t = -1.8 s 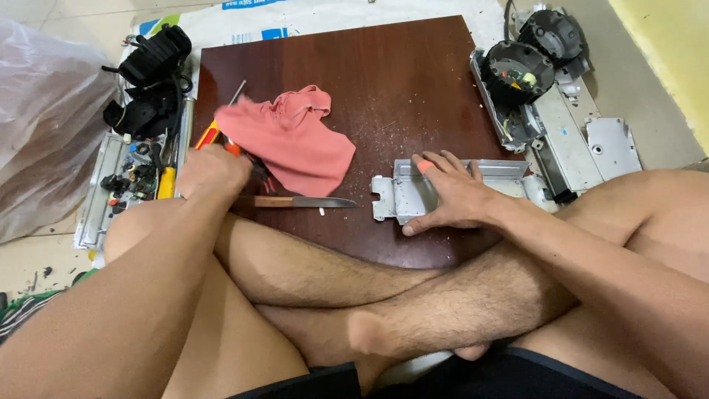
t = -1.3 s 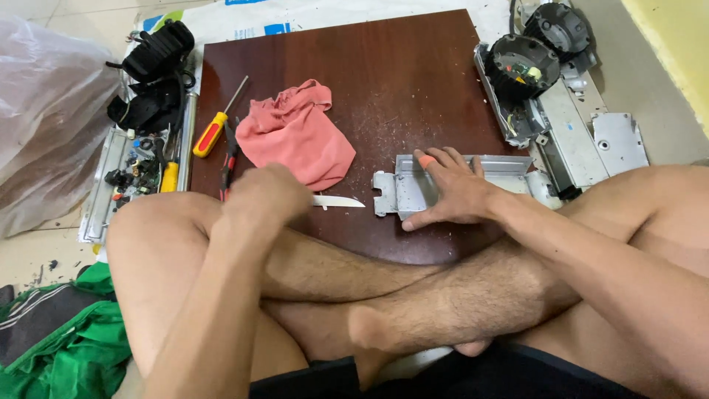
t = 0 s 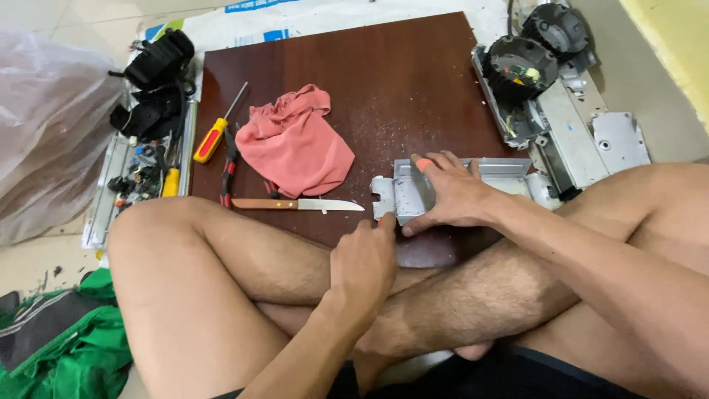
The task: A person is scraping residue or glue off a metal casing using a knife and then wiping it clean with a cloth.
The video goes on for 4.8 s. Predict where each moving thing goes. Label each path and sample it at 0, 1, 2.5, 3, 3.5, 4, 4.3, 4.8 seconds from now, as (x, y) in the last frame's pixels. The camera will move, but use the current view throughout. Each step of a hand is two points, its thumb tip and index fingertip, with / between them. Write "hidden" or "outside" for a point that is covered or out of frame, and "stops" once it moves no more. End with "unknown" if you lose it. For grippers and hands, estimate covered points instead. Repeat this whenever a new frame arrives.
left hand: (384, 240)/(387, 227) (382, 223)/(387, 209) (377, 204)/(377, 203) (369, 198)/(378, 194) (381, 200)/(384, 204) (383, 196)/(382, 197) (385, 201)/(388, 200) (379, 183)/(383, 184)

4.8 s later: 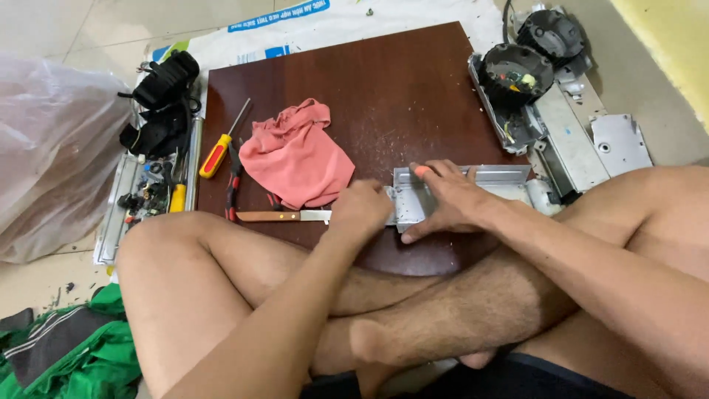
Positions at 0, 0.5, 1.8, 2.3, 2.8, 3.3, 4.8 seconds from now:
left hand: (379, 194)/(383, 194) (375, 206)/(379, 212) (376, 214)/(380, 209) (372, 205)/(380, 204) (372, 209)/(380, 208) (366, 212)/(374, 205) (362, 213)/(377, 204)

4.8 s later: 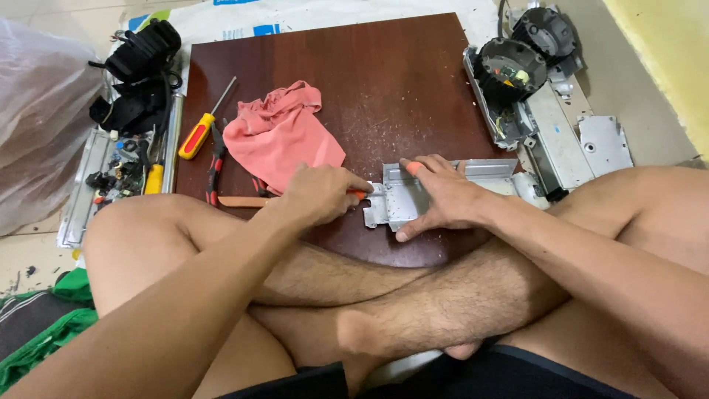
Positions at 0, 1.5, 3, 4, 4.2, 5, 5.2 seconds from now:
blue and orange screwdriver: (353, 194) hidden hidden (366, 240) (366, 239) hidden hidden
left hand: (356, 202)/(371, 194) (366, 210)/(373, 205) (363, 235)/(369, 234) (363, 242)/(376, 229) (366, 243)/(376, 230) (360, 251)/(372, 227) (361, 251)/(370, 227)

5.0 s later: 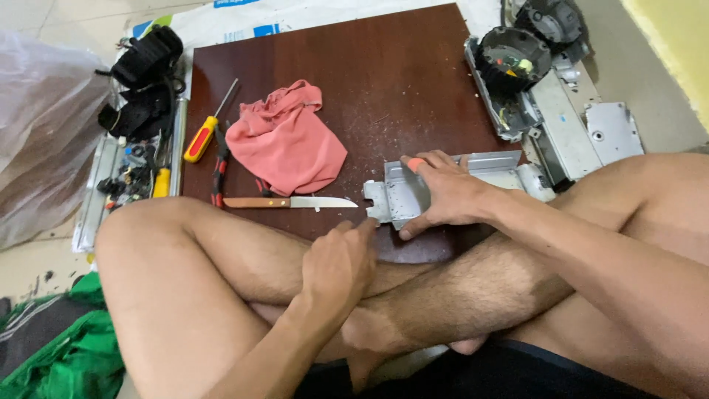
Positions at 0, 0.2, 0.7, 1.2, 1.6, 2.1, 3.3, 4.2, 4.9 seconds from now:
pink cloth: (287, 139) (287, 139) (287, 139) (287, 139) (287, 139) (287, 139) (282, 138) (330, 151) (330, 143)
left hand: (361, 250)/(372, 226) (362, 250)/(370, 226) (368, 247)/(375, 230) (366, 251)/(371, 229) (366, 249)/(374, 227) (364, 241)/(373, 222) (279, 168)/(282, 157) (371, 206)/(376, 207) (351, 181)/(364, 178)

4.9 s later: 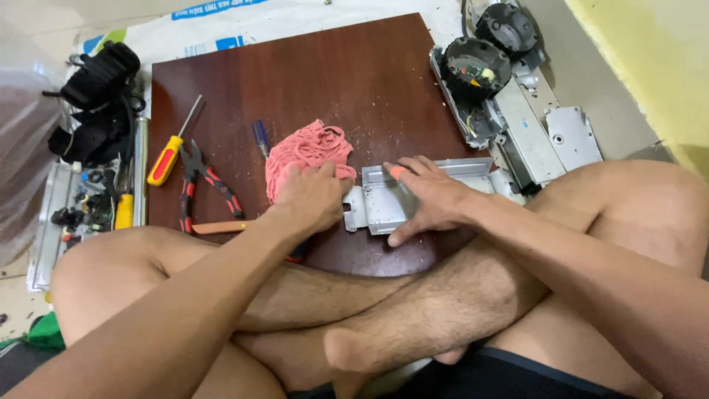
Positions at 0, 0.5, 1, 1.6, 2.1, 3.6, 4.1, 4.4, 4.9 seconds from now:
pink cloth: (307, 158) (311, 166) (309, 167) (253, 147) (239, 158) stops
blue and orange screwdriver: (296, 256) (296, 256) (296, 256) (296, 256) (302, 224) (345, 249) (345, 247) hidden hidden
left hand: (331, 195)/(344, 190) (347, 206)/(360, 196) (357, 192)/(363, 187) (228, 149)/(194, 133) (312, 226)/(310, 218) (351, 244)/(353, 227) (351, 242)/(354, 224) (341, 220)/(353, 210) (333, 219)/(349, 213)
right hand: (388, 248)/(387, 167) (387, 244)/(387, 165) (384, 250)/(389, 172) (388, 248)/(387, 166) (385, 252)/(390, 167) (387, 262)/(385, 174) stops

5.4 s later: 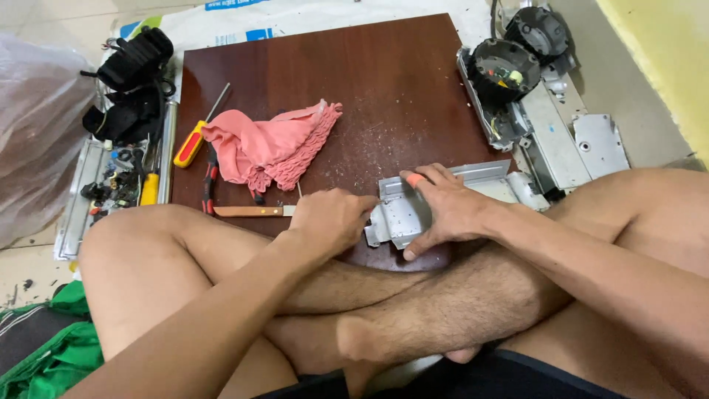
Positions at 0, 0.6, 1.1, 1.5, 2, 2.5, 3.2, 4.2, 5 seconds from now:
left hand: (363, 214)/(373, 211) (369, 217)/(374, 213) (370, 228)/(380, 216) (376, 225)/(378, 218) (373, 228)/(378, 221) (374, 224)/(373, 217) (384, 224)/(386, 215) (379, 231)/(381, 220) (383, 220)/(381, 204)

